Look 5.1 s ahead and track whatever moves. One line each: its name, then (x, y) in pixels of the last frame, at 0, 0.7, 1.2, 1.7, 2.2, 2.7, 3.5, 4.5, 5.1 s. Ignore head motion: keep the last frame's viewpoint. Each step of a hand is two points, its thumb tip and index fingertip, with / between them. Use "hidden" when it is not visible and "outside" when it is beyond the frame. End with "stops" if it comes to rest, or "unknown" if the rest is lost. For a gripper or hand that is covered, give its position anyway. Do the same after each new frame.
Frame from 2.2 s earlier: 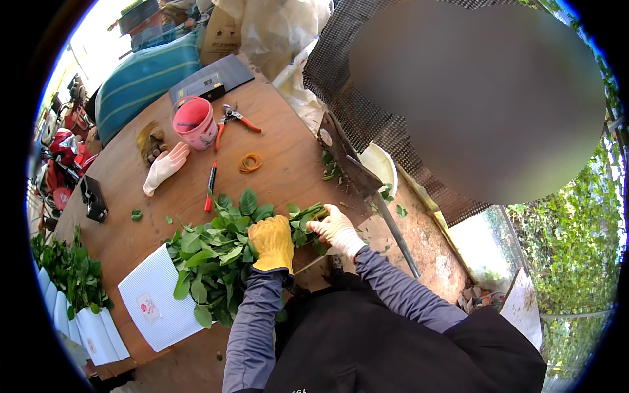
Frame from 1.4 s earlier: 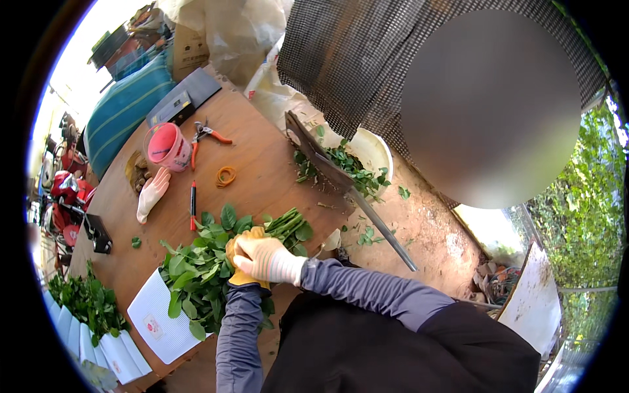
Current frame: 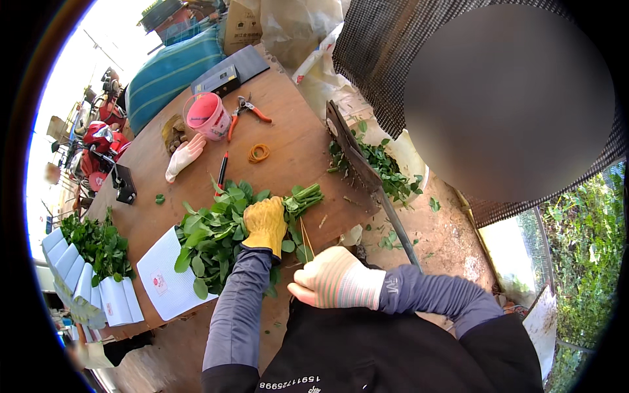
rose bouquet in white wrapper: (206, 246) (180, 281) (209, 255) (201, 265) (202, 265) (201, 264) (192, 264) (213, 262) (222, 256)
red and black marker: (222, 172) (222, 172) (222, 172) (222, 172) (222, 172) (222, 172) (222, 172) (132, 249) (130, 252)
orange rubber band: (305, 239) (284, 230) (320, 223) (312, 228) hidden hidden hidden hidden hidden
left hand: (278, 212)/(275, 210) (265, 281)/(254, 257) (286, 240)/(280, 228) (284, 248)/(277, 238) (284, 257)/(283, 245) (281, 239)/(280, 233) (261, 241)/(257, 244) (274, 228)/(270, 226) (278, 222)/(274, 219)
right hand: (295, 290)/(317, 285) (272, 189)/(284, 205) (325, 189)/(336, 213) (311, 195)/(329, 218) (289, 222)/(315, 231) (278, 201)/(282, 197) (276, 182)/(273, 171) (136, 261)/(135, 261) (142, 262)/(142, 263)

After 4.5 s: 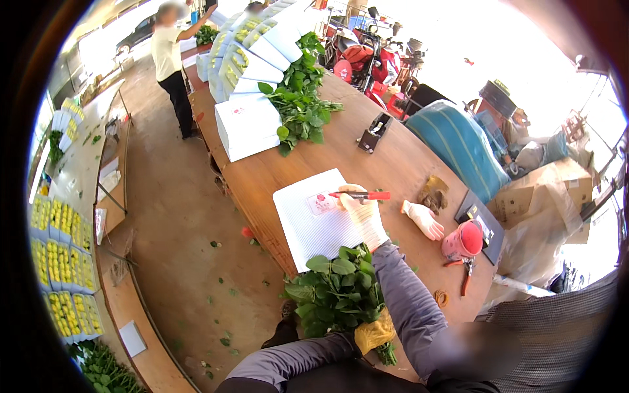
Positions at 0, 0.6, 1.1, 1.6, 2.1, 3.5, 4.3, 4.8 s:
rose bouquet in white wrapper: (332, 267) (334, 270) (338, 267) (358, 234) (350, 184) (245, 79) (199, 119) hidden
red and black marker: (362, 196) (361, 196) (404, 241) (416, 274) (424, 301) stops
left hand: (386, 330)/(386, 326) (390, 331)/(391, 326) (383, 327)/(381, 324) (435, 276)/(435, 270) (313, 168)/(306, 147) (217, 148)/(213, 143) (188, 334)/(187, 330) (187, 392)/(191, 389)
right hand: (343, 195)/(341, 191) (340, 200)/(338, 199) (393, 235)/(394, 226) (426, 311)/(437, 294) (352, 283)/(357, 272) (255, 130)/(277, 114) (229, 157)/(237, 140) (111, 339)/(102, 317)

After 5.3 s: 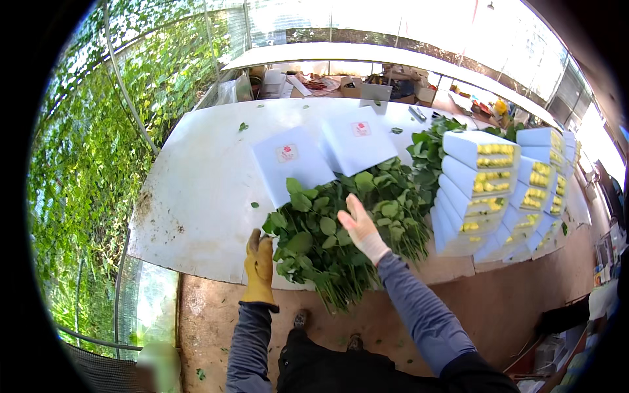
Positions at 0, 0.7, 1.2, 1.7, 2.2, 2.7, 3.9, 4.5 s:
rose bouquet in white wrapper: (305, 201) (325, 216) (276, 249) (441, 354) hidden outside hidden outside
left hand: (265, 238)/(258, 230) (278, 190)/(288, 192) (277, 254)/(287, 255) (397, 325)/(400, 324) unknown
right hand: (341, 213)/(352, 194) (356, 172)/(344, 171) (236, 252)/(281, 200) outside unknown

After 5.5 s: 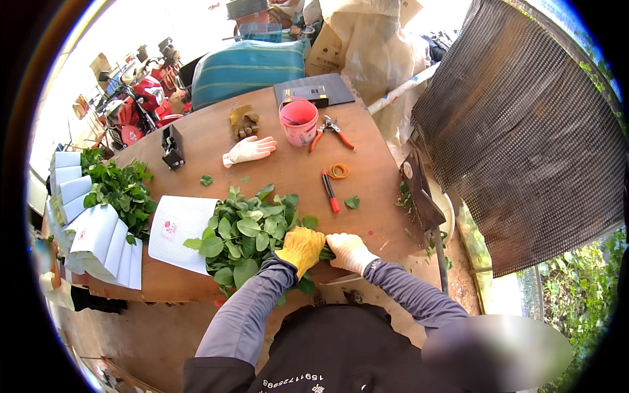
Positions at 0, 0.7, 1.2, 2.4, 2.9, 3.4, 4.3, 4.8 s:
rose bouquet in white wrapper: (226, 236) (233, 237) (251, 244) (305, 209) (296, 219) (297, 217) (242, 246) (245, 249)
long-handled stem cutter blade: (434, 224) (434, 224) (434, 224) (473, 173) (463, 199) (444, 221) (433, 216) (433, 216)
left hand: (314, 250)/(313, 246) (328, 244)/(329, 230) (342, 244)/(342, 237) (398, 192)/(397, 188) (392, 192)/(390, 192) (389, 192)/(388, 192) (333, 234)/(332, 236) (338, 234)/(336, 237)
right hand: (334, 262)/(332, 244) (345, 263)/(345, 244) (400, 251)/(409, 226) (561, 193)/(531, 171) (524, 258)/(504, 240) (466, 313)/(471, 313) (354, 187)/(354, 180) (348, 173)/(350, 173)

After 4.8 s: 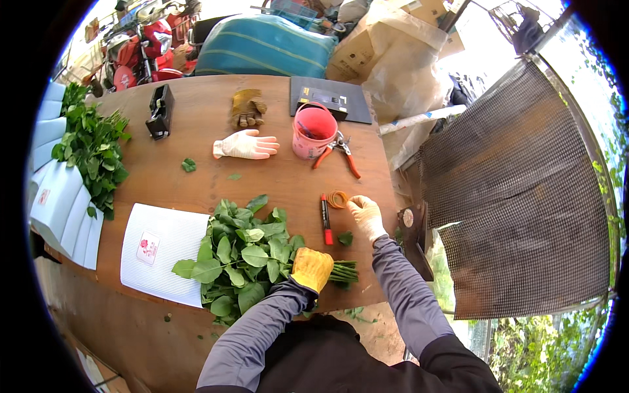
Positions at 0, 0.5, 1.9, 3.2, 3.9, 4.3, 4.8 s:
rose bouquet in white wrapper: (218, 257) (218, 260) (217, 261) (216, 261) (218, 248) (223, 260) (241, 277)
orange rubber band: (346, 201) (370, 232) (360, 201) hidden (325, 261) stops
left hand: (323, 265)/(320, 267) (320, 266)/(318, 266) (322, 265)/(320, 266) (324, 268)/(321, 267) (317, 239)/(315, 222) (325, 249)/(323, 249) (335, 296)/(336, 282)
right hand: (347, 203)/(347, 203) (369, 222)/(368, 225) (362, 198)/(360, 200) (321, 267)/(322, 262) (320, 301)/(326, 302) (357, 291)/(376, 295) (339, 206)/(344, 224)

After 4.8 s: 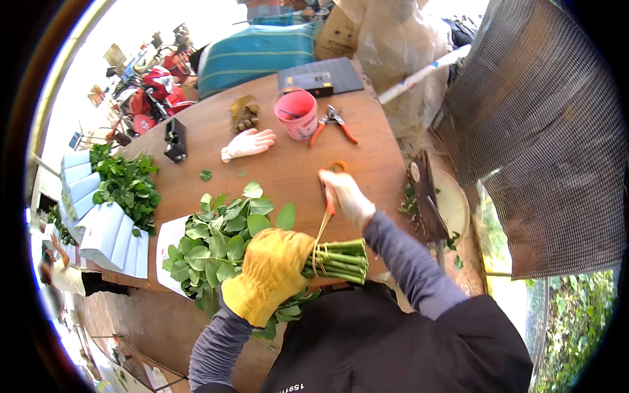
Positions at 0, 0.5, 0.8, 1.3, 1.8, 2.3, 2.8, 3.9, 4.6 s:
rose bouquet in white wrapper: (216, 251) (230, 239) (223, 244) (226, 249) (225, 256) (238, 254) (211, 253) (239, 259) (252, 250)
red and black marker: (328, 199) (328, 199) (328, 199) (328, 199) (328, 199) (328, 199) hidden (166, 231) (167, 227)
orange rubber band: (320, 236) (349, 218) (334, 225) (336, 231) (345, 237) (352, 240) hidden hidden hidden
left hand: (313, 263)/(308, 249) (321, 232)/(322, 216) (319, 241)/(321, 224) (322, 243)/(323, 229) (335, 242)/(332, 243) (340, 240)/(339, 240) (326, 212)/(324, 209) (319, 243)/(316, 245) (330, 239)/(327, 229)
right hand: (321, 175)/(330, 192) (381, 203)/(381, 231) (356, 212)/(371, 236) (352, 213)/(367, 236) (322, 238)/(336, 242) (395, 232)/(389, 236) (353, 244)/(348, 242) (167, 235)/(168, 234) (170, 231)/(172, 232)

